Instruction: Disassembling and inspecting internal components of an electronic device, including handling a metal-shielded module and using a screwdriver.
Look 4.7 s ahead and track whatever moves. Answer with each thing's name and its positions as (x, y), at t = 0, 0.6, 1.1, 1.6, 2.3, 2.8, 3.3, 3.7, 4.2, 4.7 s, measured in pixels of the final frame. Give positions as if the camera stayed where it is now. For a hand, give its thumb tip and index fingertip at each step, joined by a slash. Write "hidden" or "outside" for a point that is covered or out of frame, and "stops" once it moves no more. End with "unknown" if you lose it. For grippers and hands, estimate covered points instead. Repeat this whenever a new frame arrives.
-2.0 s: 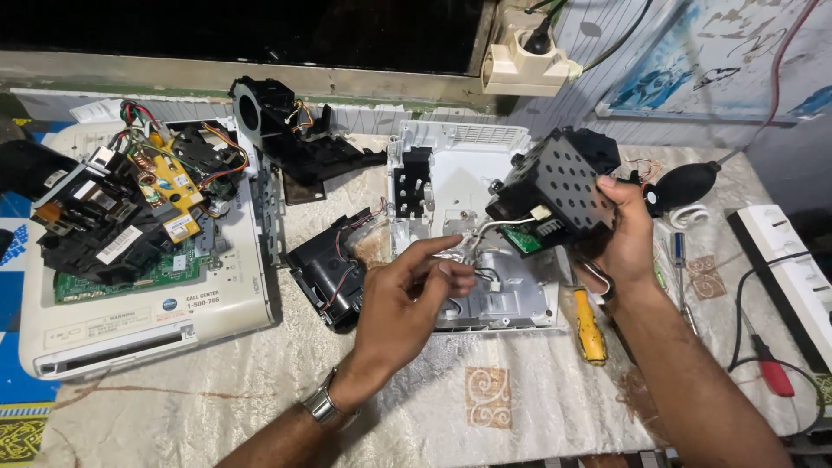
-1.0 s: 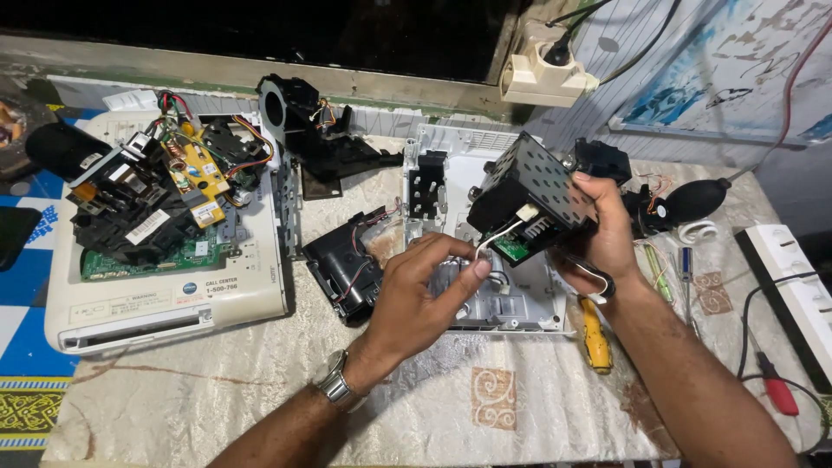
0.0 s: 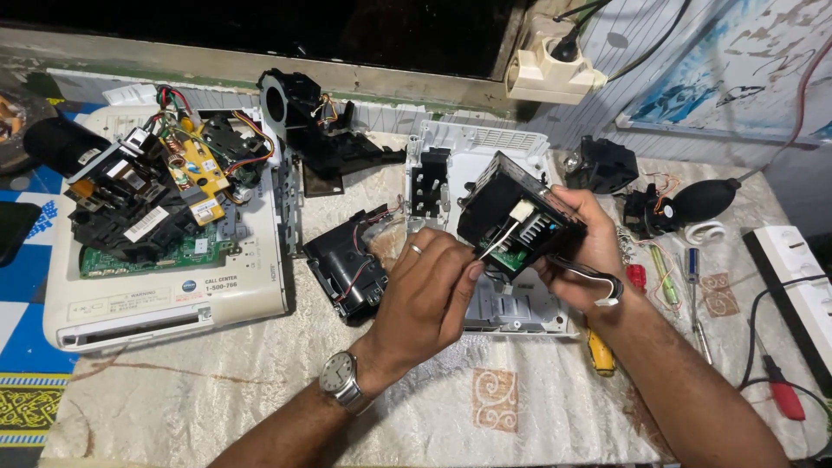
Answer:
black module with perforated metal shield: (519, 217) (519, 213) (515, 213) (512, 207) (512, 205) (516, 209) (513, 219) (508, 220) (506, 211) (494, 209)
left hand: (477, 266)/(480, 268) (469, 256)/(453, 253) (476, 251)/(456, 261) (457, 244)/(458, 253) (455, 249)/(455, 255) (471, 256)/(471, 256) (473, 257)/(475, 258) (469, 256)/(473, 263) (458, 242)/(467, 246) (428, 229)/(428, 218)
right hand: (559, 196)/(539, 211) (568, 178)/(526, 190) (570, 187)/(531, 197) (580, 186)/(548, 196) (569, 179)/(540, 193) (568, 182)/(540, 191) (551, 195)/(537, 210) (540, 197)/(515, 219) (549, 200)/(500, 233) (546, 239)/(480, 255)

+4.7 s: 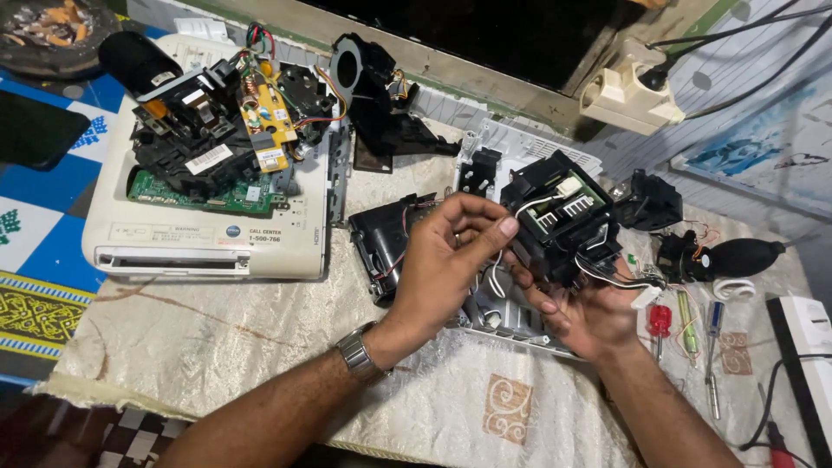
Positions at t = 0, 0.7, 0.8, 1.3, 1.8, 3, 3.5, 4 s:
black module with perforated metal shield: (560, 218) (566, 225) (569, 225) (566, 229) (571, 219) (565, 205) (569, 208) (666, 206)
left hand: (507, 223)/(503, 212) (509, 223)/(508, 209) (508, 227)/(507, 207) (498, 227)/(513, 209) (510, 235)/(518, 210) (510, 239)/(511, 222) (503, 239)/(507, 226) (584, 243)/(585, 233)
right hand: (595, 260)/(522, 262) (626, 250)/(524, 247) (628, 251)/(531, 248) (627, 264)/(534, 264) (625, 247)/(559, 245) (616, 233)/(589, 209) (612, 240)/(608, 212) (704, 230)/(676, 196)

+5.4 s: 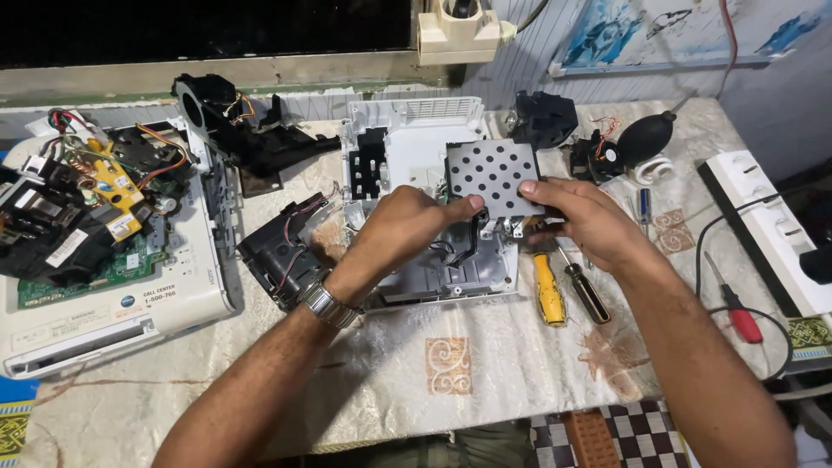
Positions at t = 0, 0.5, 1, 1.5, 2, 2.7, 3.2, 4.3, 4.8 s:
left hand: (491, 205)/(452, 237) (484, 218)/(449, 247) (477, 187)/(457, 212) (478, 180)/(457, 185) (473, 172)/(457, 177) (470, 165)/(453, 173) (469, 168)/(454, 174) (462, 169)/(466, 174) (470, 180)/(458, 162)
right hand: (521, 189)/(511, 200) (520, 203)/(512, 218) (576, 154)/(521, 186) (543, 199)/(527, 218) (518, 190)/(509, 207) (510, 205)/(511, 204) (511, 205)/(497, 205) (522, 207)/(505, 204) (530, 195)/(528, 171)

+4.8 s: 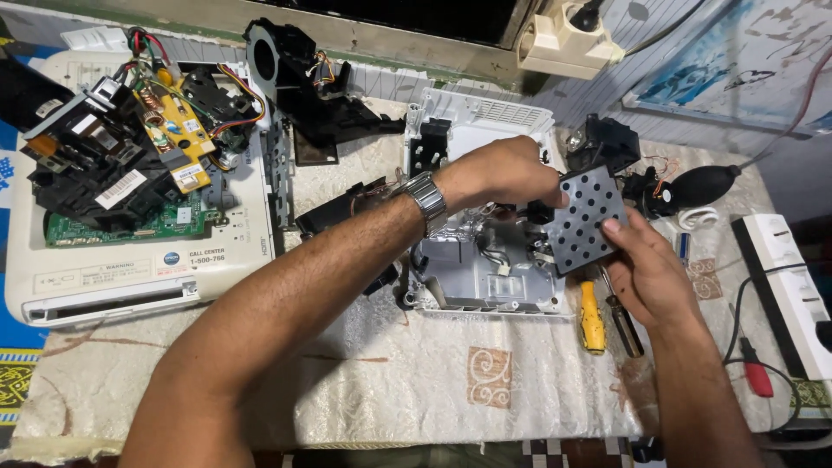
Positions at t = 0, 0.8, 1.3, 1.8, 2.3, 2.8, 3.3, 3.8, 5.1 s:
black module with perforated metal shield: (580, 220) (597, 207) (607, 220) (601, 223) (594, 231) (598, 241) (597, 239) (599, 236) (582, 248)
left hand: (567, 201)/(542, 177) (531, 229)/(549, 187) (577, 262)/(608, 228) (601, 224)/(567, 214) (557, 210)/(586, 215) (581, 238)/(576, 230) (575, 229)/(574, 222) (577, 247)/(568, 235) (578, 267)/(585, 207)
right hand: (607, 224)/(598, 198) (642, 179)/(603, 187) (623, 187)/(594, 194) (613, 188)/(574, 195) (604, 201)/(567, 211) (602, 219)/(566, 219) (605, 219)/(580, 210) (609, 216)/(586, 214) (583, 196)/(550, 211)

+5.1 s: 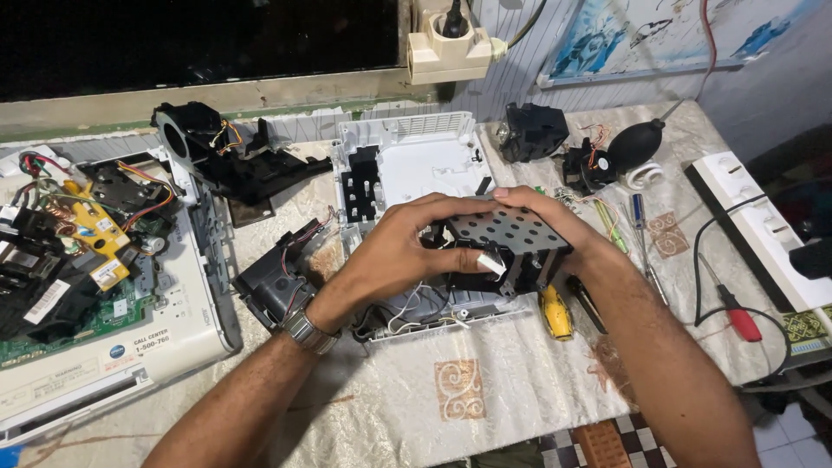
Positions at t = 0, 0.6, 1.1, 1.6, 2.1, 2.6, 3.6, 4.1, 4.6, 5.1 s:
black module with perforated metal shield: (507, 244) (510, 240) (512, 235) (524, 249) (509, 230) (482, 214) (480, 215) (488, 242) (484, 242) (498, 257)
left hand: (488, 270)/(491, 206) (484, 301)/(500, 209) (495, 295)/(510, 214) (504, 306)/(491, 184) (502, 291)/(500, 211) (490, 264)/(466, 190) (482, 259)/(463, 187) (487, 281)/(477, 216) (493, 288)/(461, 206) (495, 247)/(483, 245)
right hand: (502, 191)/(480, 212) (509, 184)/(481, 199) (521, 180)/(489, 194) (527, 192)/(508, 190) (529, 153)/(500, 187) (493, 250)/(495, 220) (513, 211)/(506, 208) (509, 228)/(505, 234) (504, 227)/(502, 234) (498, 225)/(489, 228)

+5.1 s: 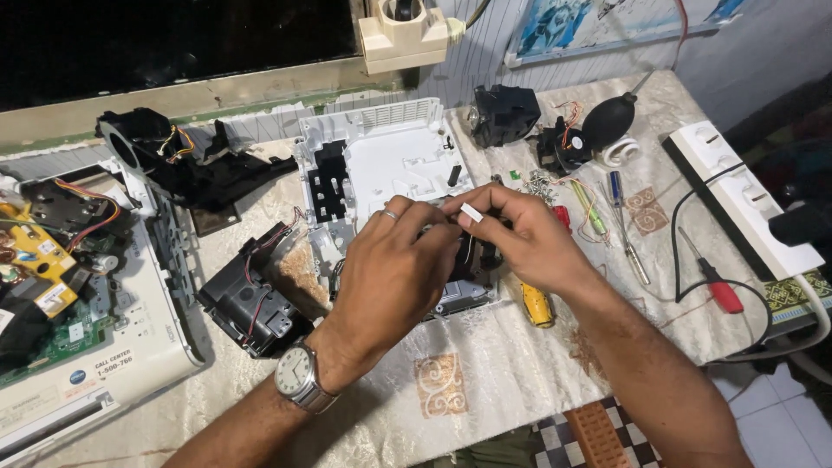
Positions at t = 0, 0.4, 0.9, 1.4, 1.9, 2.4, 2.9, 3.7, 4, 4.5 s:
left hand: (458, 240)/(447, 239) (450, 239)/(446, 237) (439, 237)/(446, 233) (437, 231)/(447, 229) (442, 228)/(450, 226) (445, 239)/(448, 238) (429, 241)/(447, 229) (431, 235)/(445, 236) (435, 233)/(442, 228) (439, 231)/(448, 208)
right hand: (462, 216)/(454, 220) (460, 216)/(461, 227) (461, 216)/(465, 226) (462, 219)/(467, 228) (459, 209)/(459, 219) (459, 218)/(458, 225) (458, 216)/(451, 221) (450, 218)/(448, 221) (445, 215)/(444, 213) (443, 216)/(438, 226)

